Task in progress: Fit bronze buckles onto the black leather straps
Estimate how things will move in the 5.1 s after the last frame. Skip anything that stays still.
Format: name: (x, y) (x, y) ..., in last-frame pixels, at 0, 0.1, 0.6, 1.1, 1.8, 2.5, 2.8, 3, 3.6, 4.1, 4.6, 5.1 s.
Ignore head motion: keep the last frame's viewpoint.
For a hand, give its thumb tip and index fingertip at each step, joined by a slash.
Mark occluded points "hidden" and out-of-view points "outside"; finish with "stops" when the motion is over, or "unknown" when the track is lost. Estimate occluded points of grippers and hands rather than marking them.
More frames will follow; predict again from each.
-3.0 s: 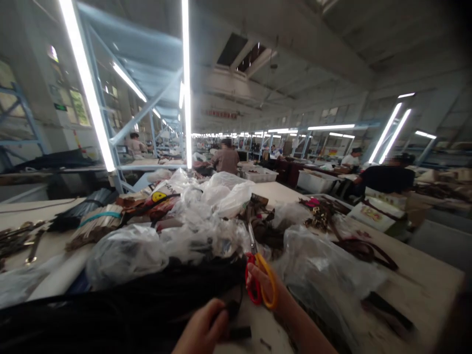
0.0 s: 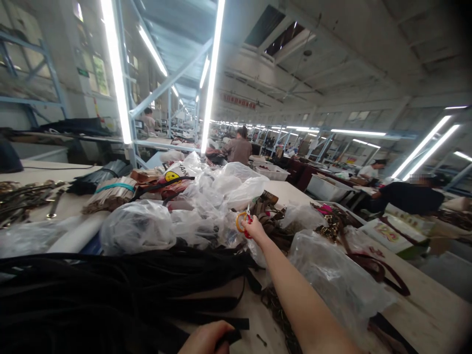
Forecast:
black leather strap: (231, 336) (235, 342) outside (254, 351) (243, 321) (242, 323) (243, 336) (244, 325) outside (237, 339) (240, 342) (229, 332)
bronze buckle: hidden hidden hidden (274, 324) (249, 343) (250, 349) outside (256, 347) (252, 350) (236, 346) (231, 340) (231, 341)
left hand: (224, 346)/(239, 340) (223, 346)/(234, 338) outside outside (245, 334)/(242, 339) (246, 340)/(242, 344) (247, 348)/(247, 351) (239, 332)/(237, 348) (240, 352)/(240, 353) (234, 342)/(238, 320) (228, 342)/(236, 324) (230, 331)/(227, 336)
right hand: (244, 223)/(244, 221) (244, 223)/(245, 220) (296, 326)/(292, 323) (281, 331)/(279, 333) (255, 353)/outside (259, 351)/(252, 350) (251, 352)/(243, 352) (258, 343)/(256, 337) (254, 346)/(252, 345) (238, 338)/(238, 341) (237, 339)/(236, 337) (234, 337)/(234, 338)

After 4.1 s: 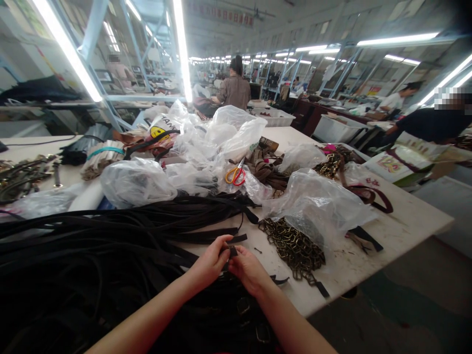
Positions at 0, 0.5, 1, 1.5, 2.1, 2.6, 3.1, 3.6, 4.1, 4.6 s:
black leather strap: (232, 250) (234, 251) (225, 247) (226, 249) (224, 254) (222, 253) (223, 251) (225, 256) (238, 268) hidden
bronze buckle: (231, 254) (227, 251) (227, 252) (225, 254) (224, 253) (223, 253) (224, 253) (225, 256) (232, 269) hidden
left hand: (228, 252)/(232, 239) (224, 252)/(231, 242) (225, 246)/(223, 249) (221, 247)/(224, 245) (219, 254)/(225, 250) (224, 257)/(224, 248) (219, 256)/(226, 249) (230, 265)/(229, 252) (237, 280)/(235, 264) (218, 246)/(221, 245)
right hand: (231, 249)/(233, 251) (231, 250)/(232, 250) (229, 249)/(230, 250) (227, 250)/(227, 252) (226, 252)/(226, 257) (228, 252)/(226, 256) (223, 258)/(226, 260) (228, 255)/(229, 257) (246, 263)/(247, 263) (233, 259)/(230, 261)

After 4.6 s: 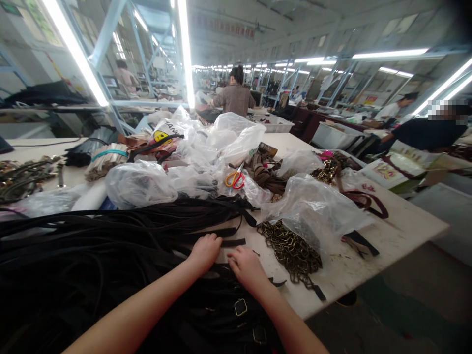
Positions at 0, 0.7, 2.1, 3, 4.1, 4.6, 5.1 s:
black leather strap: (234, 243) (240, 251) (227, 234) (228, 236) (230, 232) (230, 246) (230, 245)
bronze buckle: hidden (260, 226) (227, 247) (230, 246) (242, 239) (238, 247) (236, 246)
left hand: (218, 247)/(220, 246) (230, 252)/(230, 252) (226, 242)/(221, 252) (226, 244)/(223, 254) (225, 236)/(224, 243) (225, 246)/(222, 254) (224, 244)/(222, 254)
right hand: (232, 260)/(229, 262) (265, 232)/(261, 234) (230, 248)/(229, 241) (232, 250)/(228, 241) (246, 237)/(244, 238) (239, 244)/(239, 246) (238, 243)/(237, 245)

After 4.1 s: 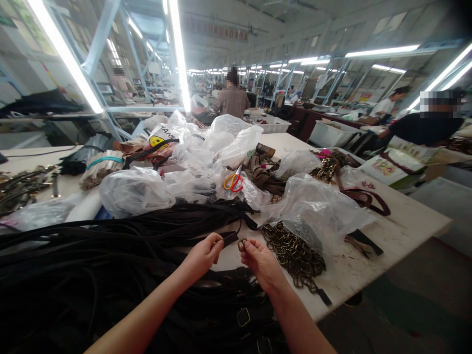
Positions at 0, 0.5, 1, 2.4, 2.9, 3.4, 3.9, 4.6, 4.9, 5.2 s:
black leather strap: (229, 238) (230, 254) (230, 252) (224, 252) (220, 253) (231, 266) hidden hidden hidden hidden
bronze buckle: (242, 245) (238, 254) (235, 252) (224, 257) (222, 254) (223, 267) hidden hidden hidden hidden
black leather strap: hidden hidden hidden hidden hidden (225, 237) (227, 237) (256, 261) (248, 250) (242, 246)
left hand: (224, 243)/(223, 249) (224, 254)/(222, 262) (223, 252)/(221, 261) (222, 251)/(220, 254) (220, 257)/(221, 254) (225, 270)/(222, 262) (216, 252)/(220, 252) (247, 268)/(246, 267) (242, 256)/(243, 259) (238, 254)/(237, 260)
right hand: (245, 243)/(244, 244) (239, 250)/(239, 252) (238, 250)/(237, 252) (224, 253)/(228, 254) (224, 253)/(224, 258) (243, 260)/(239, 256) (243, 245)/(246, 245) (252, 257)/(253, 259) (269, 247)/(268, 251) (269, 248)/(267, 251)

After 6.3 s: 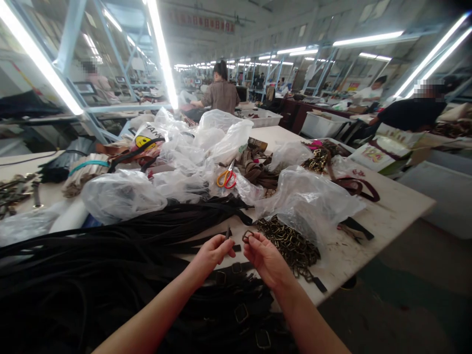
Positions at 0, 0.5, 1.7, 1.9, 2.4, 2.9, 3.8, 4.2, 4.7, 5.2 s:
black leather strap: (227, 235) (236, 241) (234, 246) (234, 243) (230, 247) (228, 249) (234, 252) (222, 277) hidden hidden
bronze buckle: (247, 237) (244, 239) (237, 245) (233, 248) (231, 249) (229, 250) (247, 253) (238, 273) (221, 279) hidden
black leather strap: (223, 234) (223, 234) (223, 234) (223, 234) (223, 234) (223, 234) (223, 234) (223, 234) (222, 235) (240, 255)
left hand: (234, 241)/(235, 246) (236, 242)/(233, 248) (235, 251)/(238, 252) (231, 246)/(232, 248) (226, 249)/(225, 251) (225, 249)/(224, 253) (225, 264)/(225, 251) (200, 290)/(202, 282) (211, 241)/(212, 239) (229, 256)/(227, 261)
right hand: (250, 240)/(251, 237) (246, 241)/(246, 232) (236, 244)/(237, 245) (235, 243)/(238, 246) (230, 251)/(233, 253) (229, 253)/(230, 254) (265, 250)/(266, 245) (263, 271)/(260, 265) (237, 265)/(231, 257) (265, 234)/(262, 236)

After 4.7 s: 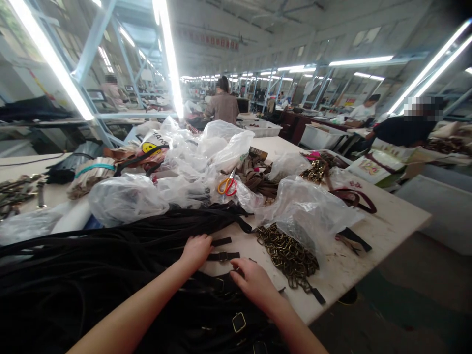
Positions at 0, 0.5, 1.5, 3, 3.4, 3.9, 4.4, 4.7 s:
black leather strap: (221, 241) (239, 261) (214, 241) (232, 266) (231, 252) (229, 250) (218, 250) (216, 249)
bronze buckle: hidden hidden (228, 255) (244, 250) (238, 251) (224, 256) (218, 256) (216, 257)
left hand: (211, 247)/(211, 245) (229, 261)/(226, 267) (225, 252)/(222, 258) (219, 276)/(228, 273) (226, 251)/(223, 262) (223, 253)/(229, 248) (214, 249)/(213, 244) (212, 250)/(211, 250)
right hand: (235, 272)/(230, 263) (264, 241)/(261, 243) (230, 256)/(230, 262) (247, 250)/(247, 248) (240, 249)/(241, 248) (221, 253)/(224, 251) (216, 250)/(218, 253) (216, 252)/(218, 254)

